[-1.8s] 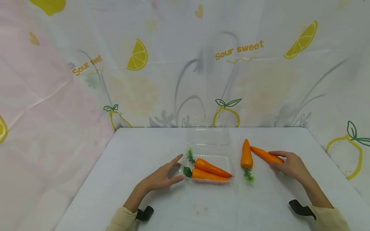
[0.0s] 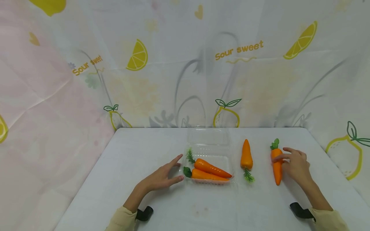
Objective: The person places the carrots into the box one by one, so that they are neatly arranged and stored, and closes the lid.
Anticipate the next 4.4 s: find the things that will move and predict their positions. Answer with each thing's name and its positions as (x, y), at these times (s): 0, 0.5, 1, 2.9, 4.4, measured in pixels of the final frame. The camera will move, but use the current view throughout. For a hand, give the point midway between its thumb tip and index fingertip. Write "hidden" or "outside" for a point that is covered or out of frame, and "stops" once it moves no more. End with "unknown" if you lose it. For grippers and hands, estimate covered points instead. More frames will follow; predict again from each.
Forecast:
orange carrot with broad green leaves: (277, 164) (275, 164) (272, 164) (266, 158) (247, 152)
right hand: (279, 164) (273, 160) (270, 157) (263, 152) (245, 146)

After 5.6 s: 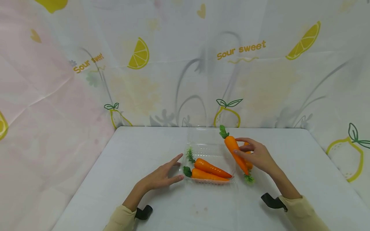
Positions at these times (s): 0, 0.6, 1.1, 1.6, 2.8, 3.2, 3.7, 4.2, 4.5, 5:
orange carrot with broad green leaves: (236, 151) (230, 151) (224, 151) (218, 152) (213, 156) (212, 156) (211, 157) stops
right hand: (232, 146) (227, 146) (221, 147) (215, 147) (208, 154) (207, 156) (206, 157) (207, 157) (208, 159) (209, 160)

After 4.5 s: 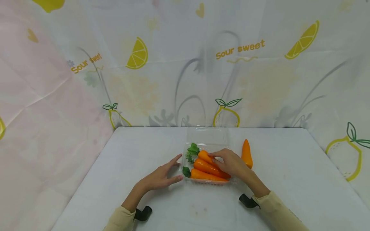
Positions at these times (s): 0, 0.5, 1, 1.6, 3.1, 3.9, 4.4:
right hand: (207, 159) (208, 160) (210, 157) (217, 153) (235, 151) (239, 155) (240, 158)

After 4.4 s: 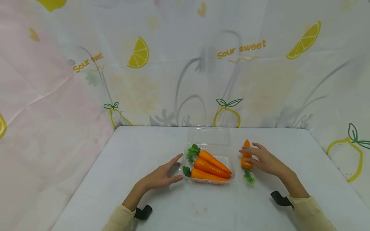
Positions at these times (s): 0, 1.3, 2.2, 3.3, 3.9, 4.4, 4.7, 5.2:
orange carrot with feathery green leaves: (247, 157) (251, 160) (255, 164) (256, 164) (261, 162) (263, 158) (263, 155) (261, 152)
right hand: (241, 158) (249, 161) (252, 164) (253, 166) (257, 164) (260, 160) (260, 156) (260, 153)

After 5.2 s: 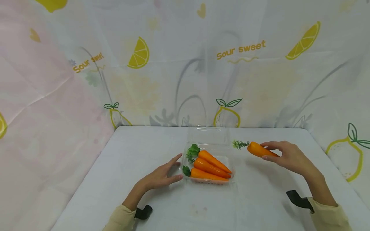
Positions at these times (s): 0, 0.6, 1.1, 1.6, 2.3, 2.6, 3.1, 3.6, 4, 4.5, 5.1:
orange carrot with feathery green leaves: (260, 151) (249, 150) (238, 149) (231, 150) (217, 152) (213, 154) (208, 159) (206, 165) (206, 167) (207, 168) (209, 168)
right hand: (259, 153) (247, 151) (236, 150) (228, 150) (213, 151) (209, 153) (205, 158) (203, 166) (204, 168) (208, 168) (217, 159)

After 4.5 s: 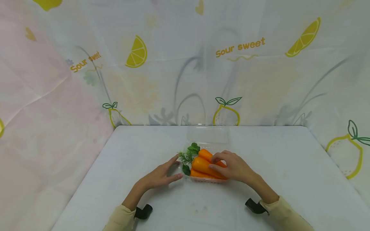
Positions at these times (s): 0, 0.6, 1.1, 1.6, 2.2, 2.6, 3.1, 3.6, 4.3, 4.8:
clear plastic box's hinged lid: (208, 133) (208, 133) (208, 133) (208, 133) (208, 133) (208, 133) (208, 133) (208, 133) (208, 130) (209, 124)
left hand: (178, 166) (178, 165) (173, 165) (175, 166) (182, 163) (185, 161) stops
right hand: (207, 167) (217, 158) (222, 151) (226, 152) (229, 151) (229, 148) (229, 142) stops

